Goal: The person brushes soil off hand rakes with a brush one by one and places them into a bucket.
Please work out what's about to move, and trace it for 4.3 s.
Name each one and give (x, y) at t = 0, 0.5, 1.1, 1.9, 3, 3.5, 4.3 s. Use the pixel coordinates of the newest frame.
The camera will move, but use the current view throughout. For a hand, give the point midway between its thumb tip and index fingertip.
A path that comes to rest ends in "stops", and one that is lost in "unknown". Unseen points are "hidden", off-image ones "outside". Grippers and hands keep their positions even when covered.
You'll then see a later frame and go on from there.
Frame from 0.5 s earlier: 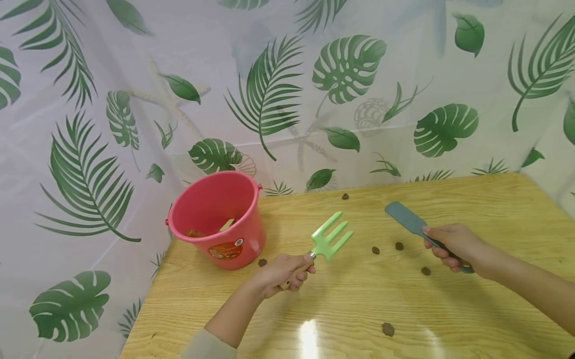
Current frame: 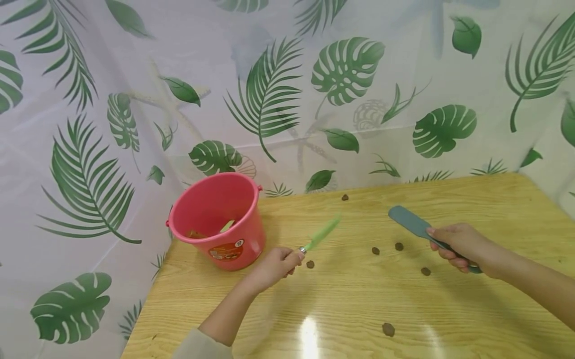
green hand rake with wooden handle: (307, 247) (300, 241) (288, 224) (251, 210) (211, 209) (219, 229) (220, 231)
blue-gray brush: (429, 234) (433, 238) (447, 234) (463, 238) (483, 243) (489, 238) (486, 247)
left hand: (308, 255) (299, 249) (286, 233) (253, 221) (221, 220) (224, 227) (227, 228)
right hand: (428, 235) (430, 238) (442, 235) (459, 238) (476, 246) (477, 247) (478, 255)

